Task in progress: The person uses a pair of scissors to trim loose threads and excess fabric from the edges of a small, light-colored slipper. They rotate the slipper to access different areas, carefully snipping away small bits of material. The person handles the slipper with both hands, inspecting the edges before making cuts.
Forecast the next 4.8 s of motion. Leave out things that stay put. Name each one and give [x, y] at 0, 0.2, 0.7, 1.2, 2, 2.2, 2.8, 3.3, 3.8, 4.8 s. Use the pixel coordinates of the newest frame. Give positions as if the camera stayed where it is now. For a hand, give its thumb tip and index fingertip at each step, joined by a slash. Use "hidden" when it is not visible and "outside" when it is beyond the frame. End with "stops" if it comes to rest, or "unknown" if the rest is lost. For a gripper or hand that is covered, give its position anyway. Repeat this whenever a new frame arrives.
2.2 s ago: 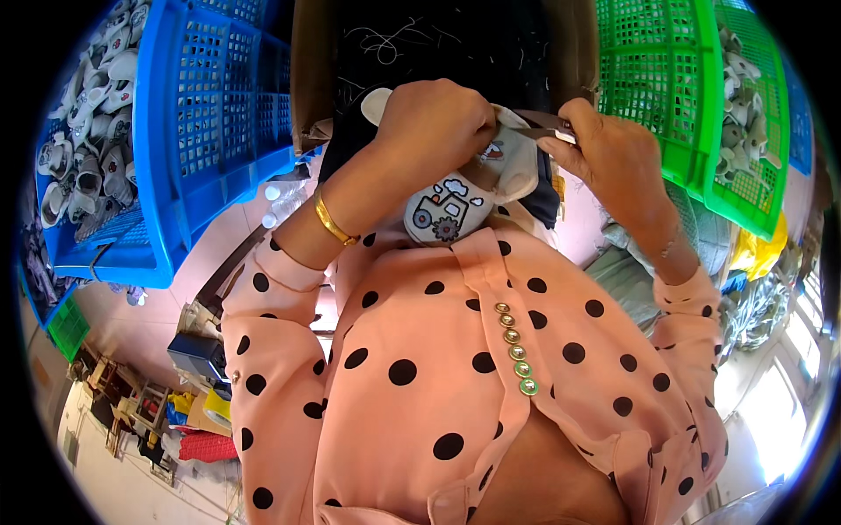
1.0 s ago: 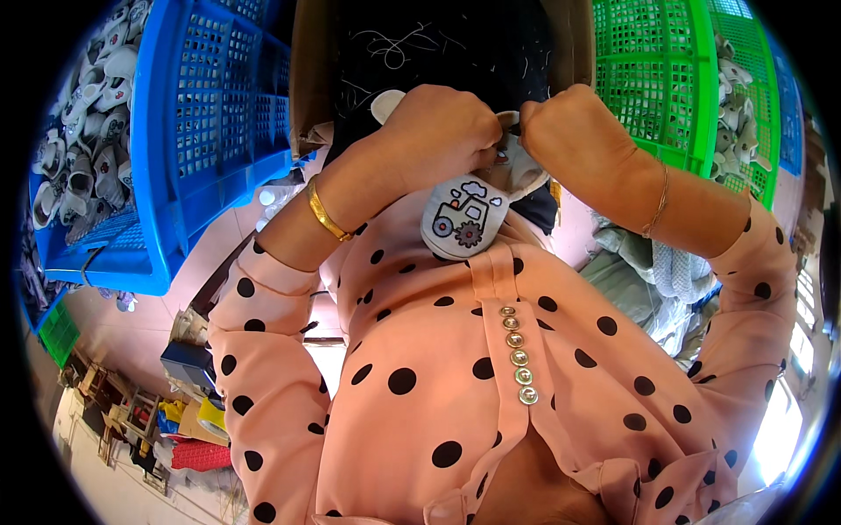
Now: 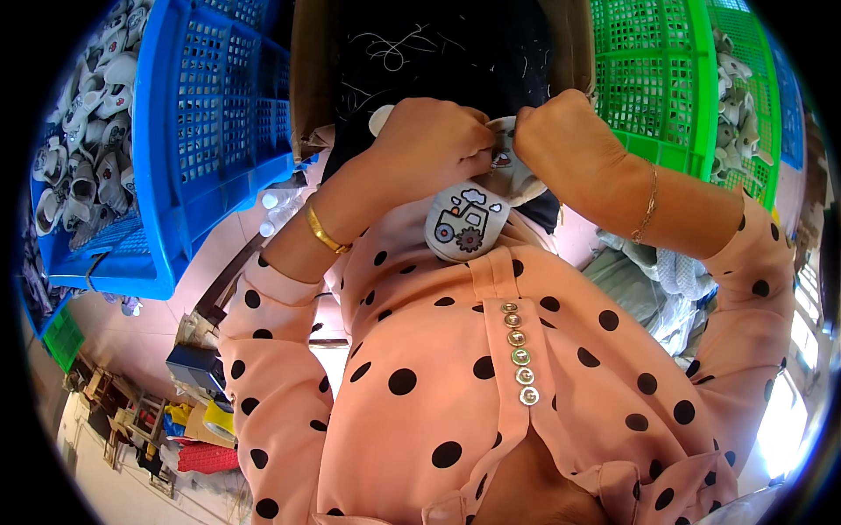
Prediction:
small light-colored slipper with tractor print: [484, 189] [483, 188] [477, 186] [480, 162] [486, 133] [486, 119] [482, 132] [490, 136] [473, 85] [456, 184]
small metal thread scissors: [509, 133] [514, 132] [542, 142] [542, 131] [538, 116] [527, 105] [526, 99] [532, 103] [551, 76] [495, 153]
left hand: [475, 153]/[474, 150] [468, 141]/[477, 136] [461, 153]/[474, 135] [370, 50]/[362, 31] [384, 46]/[377, 7] [445, 122]/[440, 81] [353, 88]/[362, 56] [334, 64]/[311, 58] [436, 71]/[420, 20] [437, 149]/[430, 143]
right hand: [567, 159]/[562, 154] [546, 159]/[557, 148] [522, 153]/[549, 162] [540, 153]/[548, 167] [537, 134]/[542, 134] [529, 122]/[540, 122] [520, 115]/[540, 123] [537, 124]/[542, 127] [524, 100]/[538, 81] [496, 167]/[532, 150]

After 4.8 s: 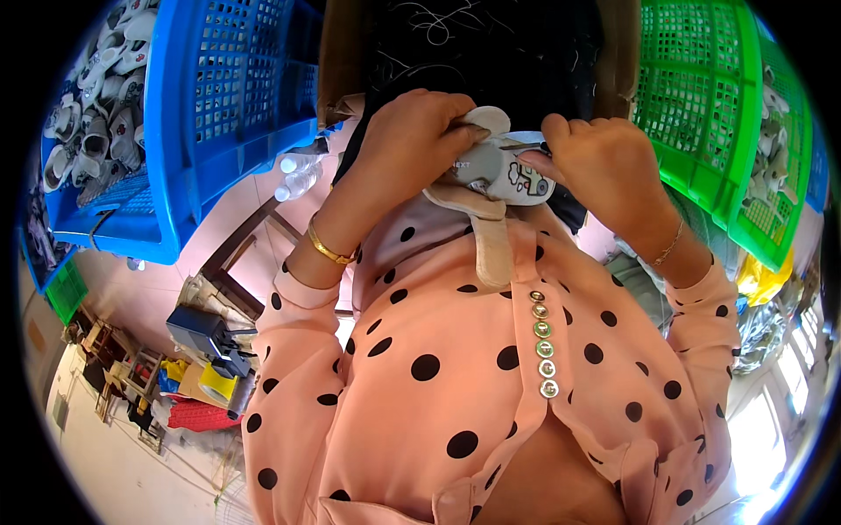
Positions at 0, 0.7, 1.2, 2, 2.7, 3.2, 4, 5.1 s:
small light-colored slipper with tractor print: [489, 171] [486, 167] [486, 168] [482, 192] [481, 196] stops
small metal thread scissors: [534, 144] [508, 136] [504, 139] [530, 139] [529, 161] [524, 181] [532, 156] [530, 157]
left hand: [472, 132]/[465, 124] [479, 130]/[470, 119] [477, 134]/[469, 118] [487, 150]/[486, 160] [470, 150]/[483, 156] [471, 151]/[485, 158] [468, 161]/[482, 160] [464, 166]/[477, 164]
right hand: [532, 159]/[572, 147] [553, 154]/[554, 154] [552, 152]/[551, 152] [505, 151]/[515, 149] [517, 181]/[565, 165] [515, 197]/[558, 172] [519, 172]/[567, 164] [519, 178]/[567, 170]

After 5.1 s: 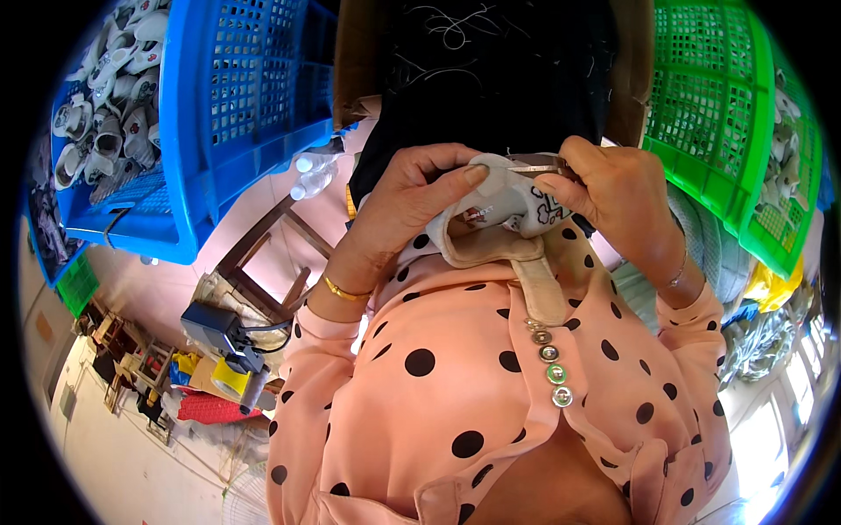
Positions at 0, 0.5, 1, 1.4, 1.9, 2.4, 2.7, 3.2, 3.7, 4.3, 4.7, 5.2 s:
small light-colored slipper with tractor print: [497, 206] [492, 208] [495, 208] [500, 209] [506, 207] [504, 189] [507, 194] [510, 167] [505, 157] [510, 158] [511, 154] [507, 147]
small metal thread scissors: [545, 164] [534, 168] [533, 166] [534, 163] [537, 103] [560, 119] [545, 105] [560, 127] [533, 157] [566, 169] [548, 169] [594, 111]
left hand: [480, 172]/[493, 170] [474, 172]/[488, 167] [475, 175]/[488, 167] [478, 178]/[490, 168] [479, 177]/[492, 170] [472, 156]/[482, 152] [474, 160]/[483, 155] [476, 160]/[483, 140] [479, 198]/[499, 172] [488, 207]/[505, 165] [485, 203]/[510, 171] [481, 158]/[488, 139]
right hand: [534, 185]/[581, 178] [524, 187]/[579, 173] [524, 182]/[575, 173] [525, 178]/[569, 168] [541, 120]/[553, 104] [548, 125]/[570, 108] [547, 119]/[564, 102] [538, 140]/[537, 172] [517, 170]/[534, 176] [556, 179]/[582, 171] [537, 184]/[569, 180] [580, 120]/[587, 113]

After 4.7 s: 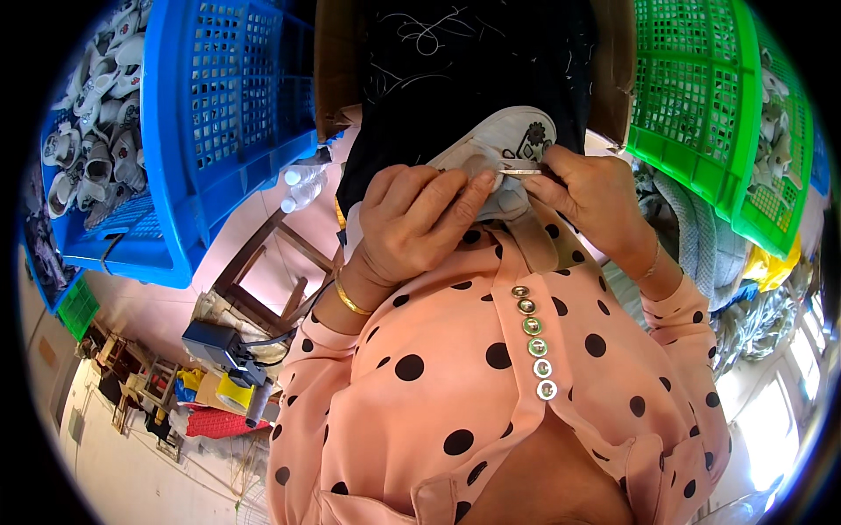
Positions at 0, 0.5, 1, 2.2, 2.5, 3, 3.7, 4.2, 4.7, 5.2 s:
small light-colored slipper with tractor print: [491, 157] [486, 151] [525, 105] [557, 3] outside outside outside [539, 3] [532, 103] [532, 118]
small metal thread scissors: [531, 169] [574, 107] [646, 79] [690, 30] [688, 34] [653, 38] [686, 23] [664, 49] [609, 123] [585, 115]
left hand: [469, 208]/[490, 176] [461, 164]/[465, 145] [468, 74]/[463, 44] unknown
right hand: [520, 185]/[553, 178] [559, 117]/[568, 109] [615, 78]/[593, 90] [659, 23]/[647, 37] [653, 10]/[641, 36] [612, 17]/[603, 36] [653, 20]/[649, 32] [625, 32]/[611, 51] [584, 122]/[573, 142] [582, 123]/[612, 122]

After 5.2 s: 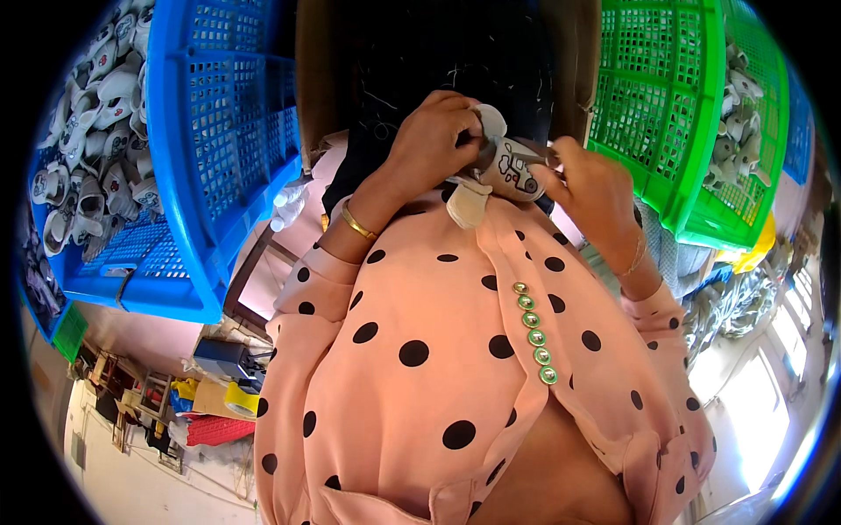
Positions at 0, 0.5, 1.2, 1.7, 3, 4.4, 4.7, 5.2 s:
small light-colored slipper with tractor print: [493, 157] [493, 161] [497, 165] [486, 156] [502, 27] [550, 61] [523, 68] [536, 74]
small metal thread scissors: [539, 155] [499, 135] [511, 130] [519, 128] [599, 113] [640, 11] [578, 52] [605, 72]
left hand: [471, 140]/[473, 134] [473, 140]/[472, 135] [479, 133]/[478, 128] [433, 86]/[440, 53] [474, 107]/[454, 48] [466, 81]/[465, 9] [480, 52]/[507, 38] [457, 53]/[496, 35]
right hand: [535, 164]/[563, 158] [510, 143]/[528, 146] [501, 143]/[523, 136] [508, 138]/[524, 133] [578, 107]/[594, 42] [599, 25]/[580, 17] [535, 51]/[554, 15] [572, 104]/[569, 32]

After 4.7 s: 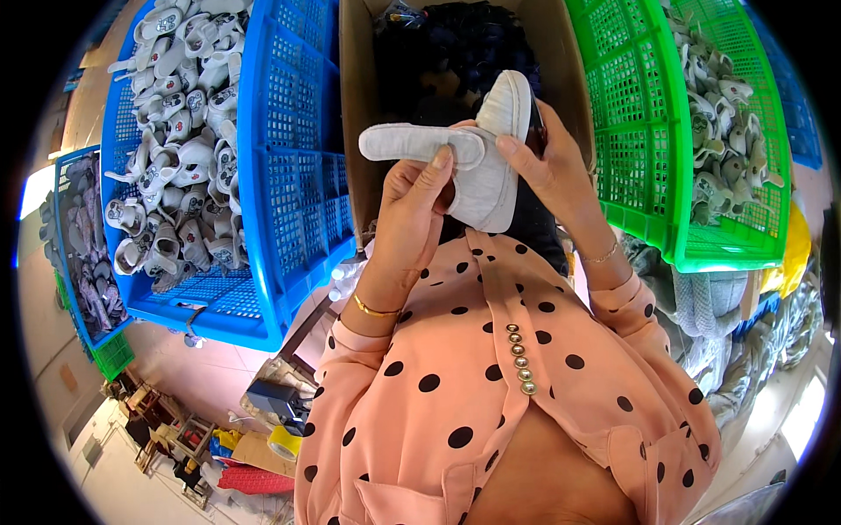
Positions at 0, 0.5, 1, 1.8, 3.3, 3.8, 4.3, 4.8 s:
small light-colored slipper with tractor print: [491, 155] [499, 157] [519, 158] [639, 157] [435, 239] [484, 254] [527, 268] [491, 268]
small metal thread scissors: [536, 129] [555, 139] [568, 142] hidden [453, 253] [506, 235] [543, 223] [526, 248]
left hand: [450, 152]/[473, 135] [437, 156]/[467, 135] [487, 167]/[490, 135] [498, 197]/[515, 167] [419, 264]/[415, 249] [590, 476]/[617, 469] [531, 317]/[522, 315] [480, 282]/[491, 231]
right hand: [495, 140]/[520, 100] [522, 174]/[530, 113] [537, 177]/[545, 111] [675, 169]/[654, 142] [433, 290]/[448, 242] [485, 240]/[485, 246] [517, 232]/[523, 260] [504, 264]/[511, 290]

